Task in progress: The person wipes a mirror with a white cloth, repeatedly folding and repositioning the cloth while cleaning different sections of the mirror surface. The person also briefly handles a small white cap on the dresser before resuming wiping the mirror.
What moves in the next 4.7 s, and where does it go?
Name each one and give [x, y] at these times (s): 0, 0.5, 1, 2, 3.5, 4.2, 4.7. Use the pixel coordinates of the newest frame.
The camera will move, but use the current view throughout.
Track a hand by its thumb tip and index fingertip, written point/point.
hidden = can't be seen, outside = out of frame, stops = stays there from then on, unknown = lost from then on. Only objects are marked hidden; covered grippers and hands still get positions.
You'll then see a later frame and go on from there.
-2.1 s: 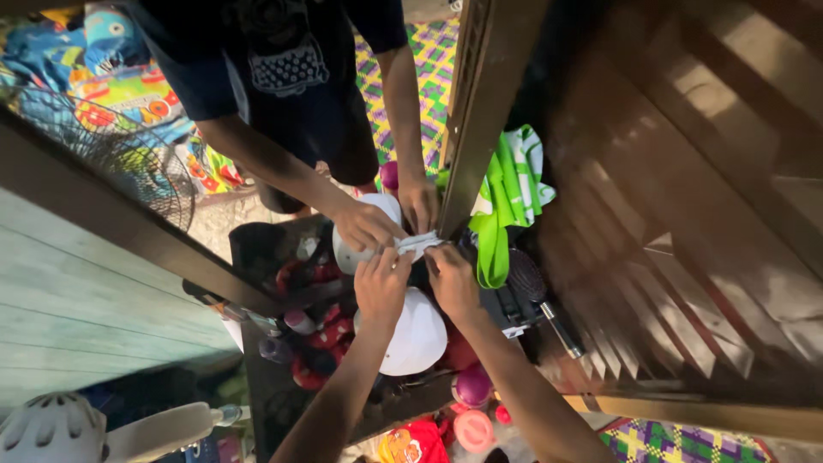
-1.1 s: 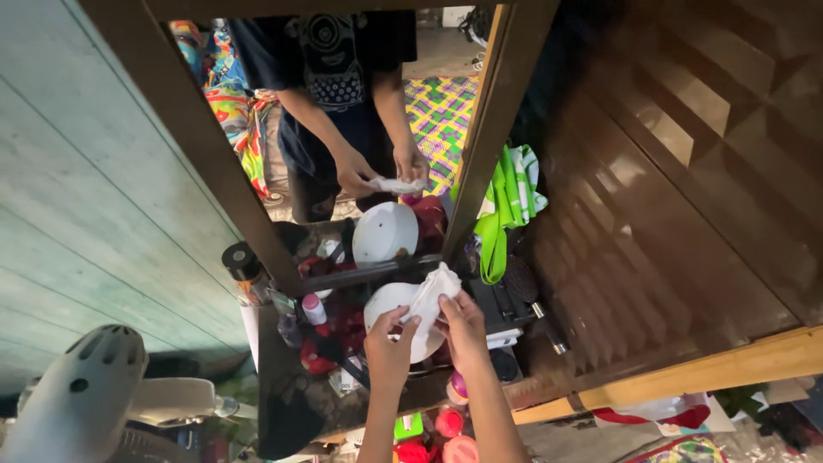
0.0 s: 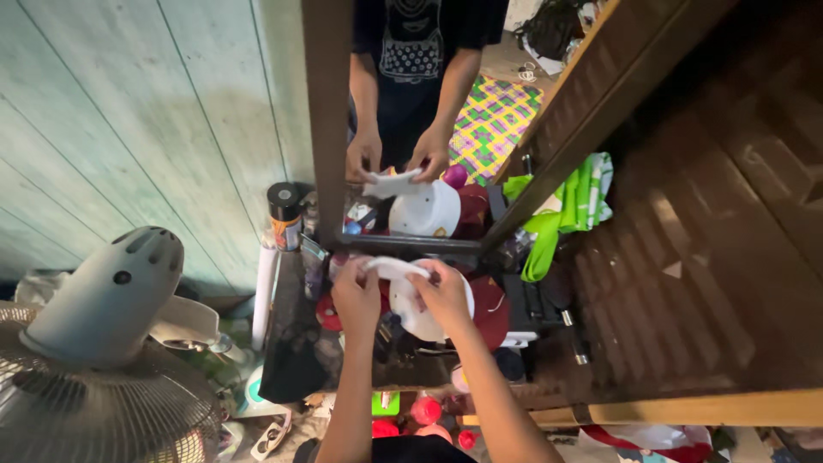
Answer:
white cloth: [396, 269] [364, 240] [375, 216] [400, 11] outside [363, 108] [350, 194]
left hand: [372, 266]/[368, 260] [349, 239]/[343, 238] [352, 210]/[346, 210] outside [345, 15]/outside [338, 136]/[352, 101] [337, 208]/[344, 188]
right hand: [410, 277]/[415, 269] [384, 242]/[386, 239] [398, 216]/[403, 212] [454, 19]/[450, 8] [426, 31]/outside [394, 133]/[375, 109] [371, 211]/[356, 197]

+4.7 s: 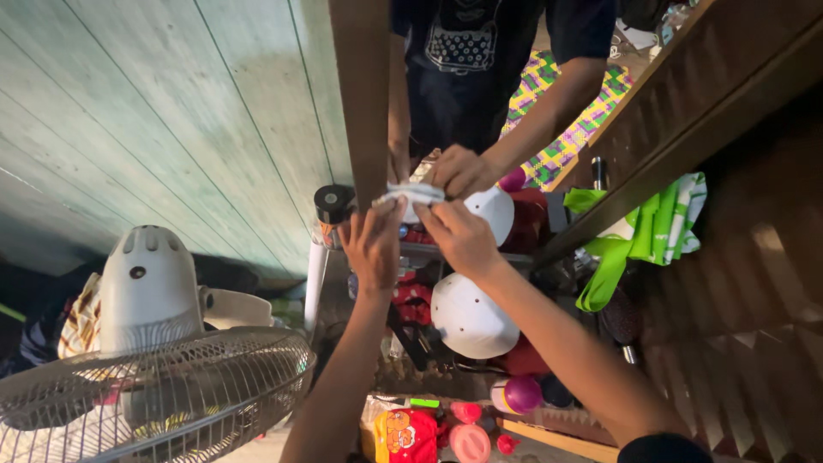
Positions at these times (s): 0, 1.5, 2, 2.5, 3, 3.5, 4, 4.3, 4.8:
white cloth: [409, 203] [492, 136] outside [517, 148] [462, 231] [451, 244] [521, 184] [651, 68] [712, 2]
left hand: [394, 216]/[403, 196] [468, 159]/[480, 133] [573, 1]/outside [476, 156]/[498, 136] [439, 240]/[448, 228] [436, 254]/[438, 248] [498, 202]/[505, 187] [597, 85]/[617, 58] [638, 22]/outside
right hand: [430, 222]/[415, 207] [523, 162]/[511, 142] [682, 30]/outside [544, 168]/[543, 148] [480, 243]/[475, 236] [470, 262]/[463, 253] [546, 209]/[541, 196] [678, 103]/[690, 76] [738, 47]/[769, 2]

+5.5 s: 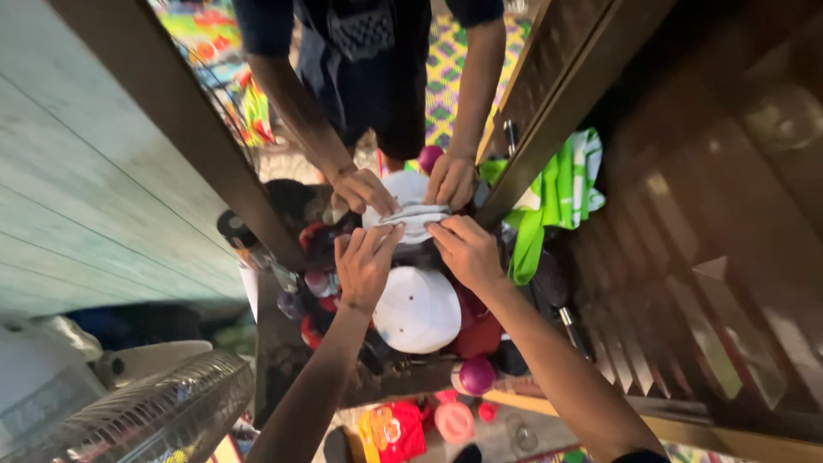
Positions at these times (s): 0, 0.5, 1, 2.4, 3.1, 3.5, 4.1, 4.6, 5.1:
white cloth: [414, 226] [413, 243] [437, 196] [457, 224] [448, 249] [443, 310] [454, 327] [479, 260] [469, 248]
left hand: [392, 243]/[401, 226] [395, 256]/[401, 244] [415, 217]/[423, 200] [433, 238]/[444, 223] [432, 268]/[431, 248] [432, 309]/[420, 288] [443, 333]/[451, 330] [407, 299]/[409, 287] [381, 293]/[383, 283]
right hand: [434, 237]/[428, 228] [434, 254]/[426, 246] [460, 209]/[454, 199] [476, 236]/[473, 224] [473, 260]/[464, 244] [471, 322]/[463, 305] [475, 319]/[471, 306] [487, 247]/[493, 238] [471, 240]/[476, 234]

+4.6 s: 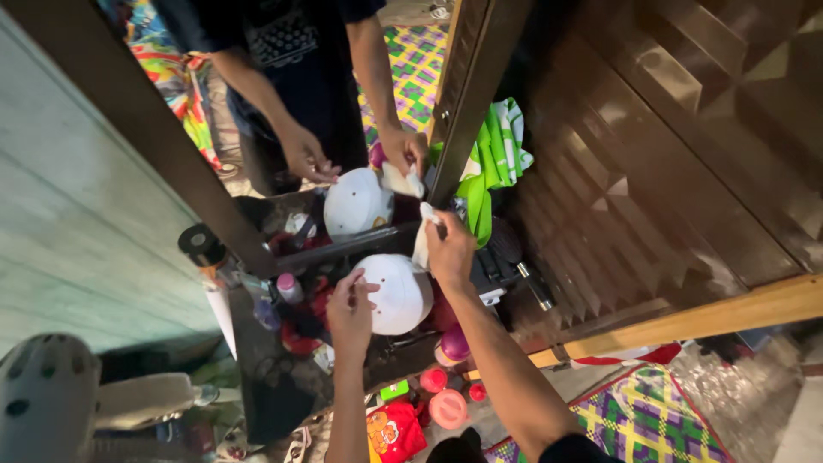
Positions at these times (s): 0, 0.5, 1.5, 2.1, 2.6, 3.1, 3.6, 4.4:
white cloth: [424, 237] [416, 229] [369, 300] [285, 257] [260, 219] outside outside [403, 188]
left hand: [363, 282]/[364, 271] [338, 282]/[339, 272] [336, 287]/[339, 278] [273, 267]/[263, 262] [248, 234]/[232, 226] [44, 7]/outside outside [397, 196]/[403, 183]
right hand: [430, 223]/[435, 215] [416, 222]/[421, 215] [389, 305]/[387, 292] [304, 265]/[299, 255] [282, 227]/[281, 215] [163, 29]/outside outside [426, 204]/[425, 192]

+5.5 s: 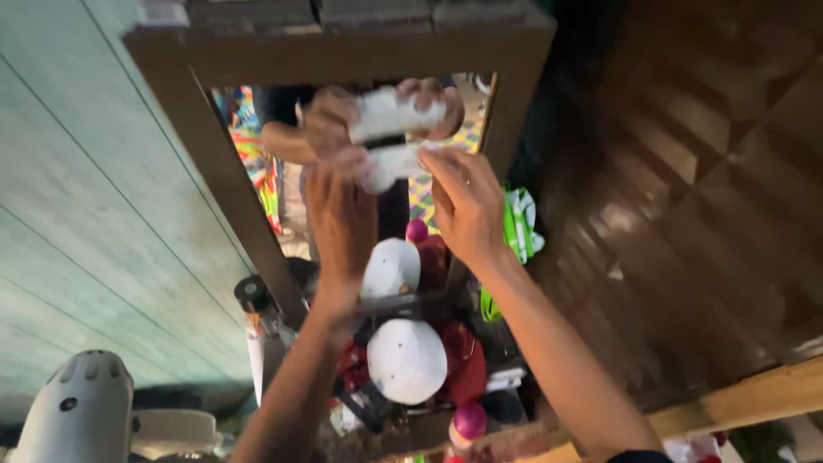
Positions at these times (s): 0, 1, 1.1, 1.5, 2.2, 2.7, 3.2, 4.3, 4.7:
white cloth: [392, 166] [383, 258] [387, 275] [388, 296] [302, 150] [241, 120] [289, 262] [383, 296] [440, 294]
left hand: [365, 176]/[365, 163] [367, 268]/[375, 254] [369, 289]/[378, 272] [373, 307]/[378, 295] [273, 174]/[282, 148] [225, 135]/[232, 115] [284, 285]/[289, 268] [372, 301]/[377, 295] [429, 295]/[434, 295]
right hand: [437, 176]/[426, 153] [408, 263]/[397, 249] [409, 280]/[397, 269] [406, 299]/[398, 293] [340, 168]/[321, 154] [286, 143]/[247, 107] [301, 263]/[288, 255] [396, 306]/[399, 303] [456, 307]/[453, 301]

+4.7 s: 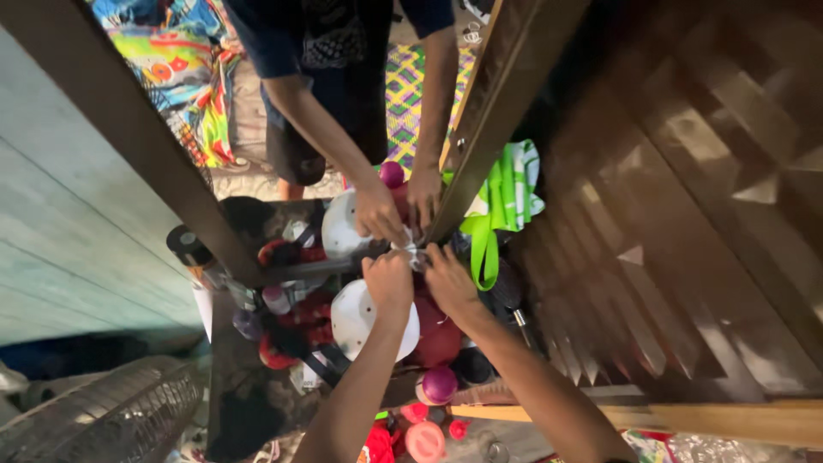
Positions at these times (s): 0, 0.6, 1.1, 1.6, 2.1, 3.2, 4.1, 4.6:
white cloth: [415, 258] [435, 109] [491, 1] [453, 176] [418, 252] [396, 314] [463, 218] [439, 123]
left hand: [403, 260]/[408, 260] [401, 144]/[415, 101] [453, 57]/outside [432, 191]/[450, 164] [407, 258]/[416, 245] [367, 309]/[360, 290] [382, 257]/[375, 245] [375, 164]/[349, 119]
right hand: [433, 273]/[429, 266] [494, 128]/[472, 89] [526, 29]/outside [466, 196]/[464, 177] [429, 267]/[423, 251] [416, 303]/[421, 285] [468, 217]/[471, 200] [420, 159]/[450, 118]

